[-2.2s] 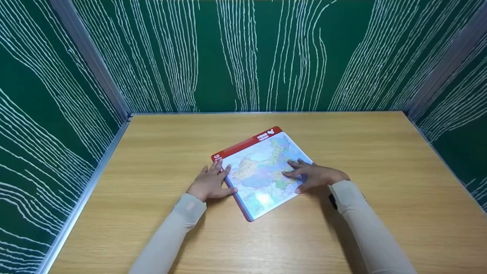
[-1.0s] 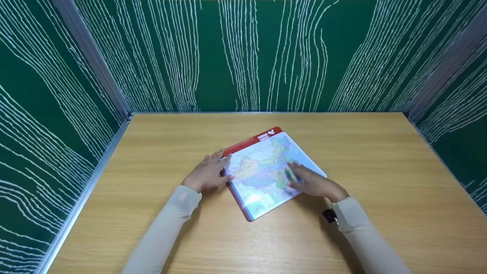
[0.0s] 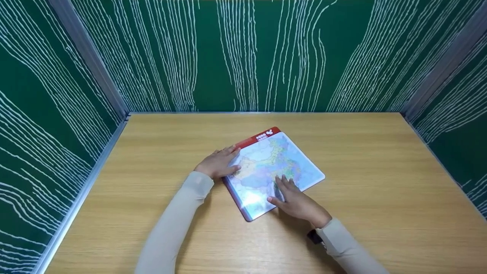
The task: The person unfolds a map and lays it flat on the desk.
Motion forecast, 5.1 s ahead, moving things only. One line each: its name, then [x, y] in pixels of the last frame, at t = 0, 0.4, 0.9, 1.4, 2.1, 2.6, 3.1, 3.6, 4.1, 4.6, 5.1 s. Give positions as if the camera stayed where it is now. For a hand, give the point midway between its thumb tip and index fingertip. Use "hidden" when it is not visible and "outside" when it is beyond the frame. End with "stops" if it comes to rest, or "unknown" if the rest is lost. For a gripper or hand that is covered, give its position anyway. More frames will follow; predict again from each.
folding map of China with red border: [266, 172] [265, 172] [265, 172] [265, 173] [264, 172] [264, 171] [263, 170] [262, 168] [260, 167] stops

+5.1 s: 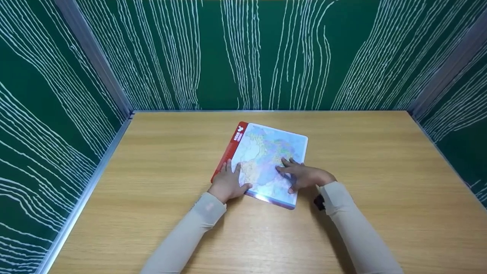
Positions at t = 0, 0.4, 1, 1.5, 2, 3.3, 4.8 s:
left hand: [255, 174] [255, 171] [255, 160] [255, 163] [254, 170] [257, 175] [257, 173]

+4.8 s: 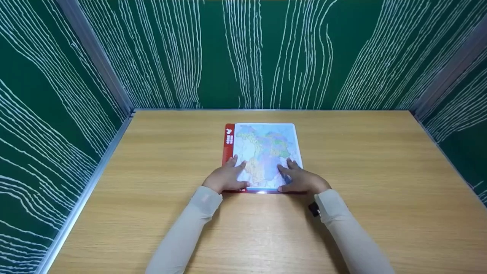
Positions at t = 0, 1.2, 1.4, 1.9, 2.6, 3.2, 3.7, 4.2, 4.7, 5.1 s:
left hand: [258, 172] [256, 165] [251, 155] [233, 145] [227, 148] [226, 148] [228, 148] [232, 154] stops

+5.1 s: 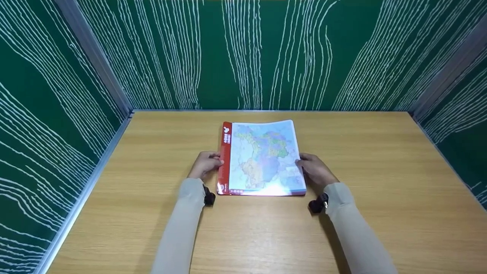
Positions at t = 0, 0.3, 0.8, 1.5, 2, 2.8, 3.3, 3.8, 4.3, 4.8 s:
left hand: [233, 158] [233, 160] [233, 159] [231, 159] [232, 159] [230, 159] [228, 159] [225, 159] stops
right hand: [305, 156] [305, 156] [305, 160] [306, 160] [308, 160] [311, 160] [312, 160] [312, 160] [314, 158] [316, 158]

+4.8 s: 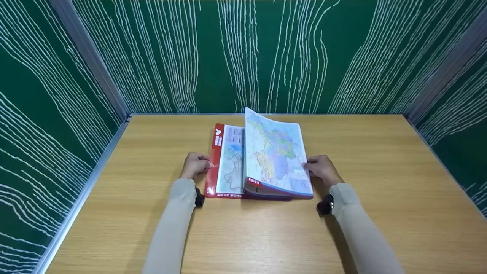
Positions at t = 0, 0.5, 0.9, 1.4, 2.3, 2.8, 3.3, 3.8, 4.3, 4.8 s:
left hand: [220, 162] [217, 162] [217, 162] [217, 162] [213, 161] [212, 161] stops
right hand: [312, 161] [315, 161] [318, 162] [320, 161] [324, 161] [327, 161] [328, 162] [330, 162] stops

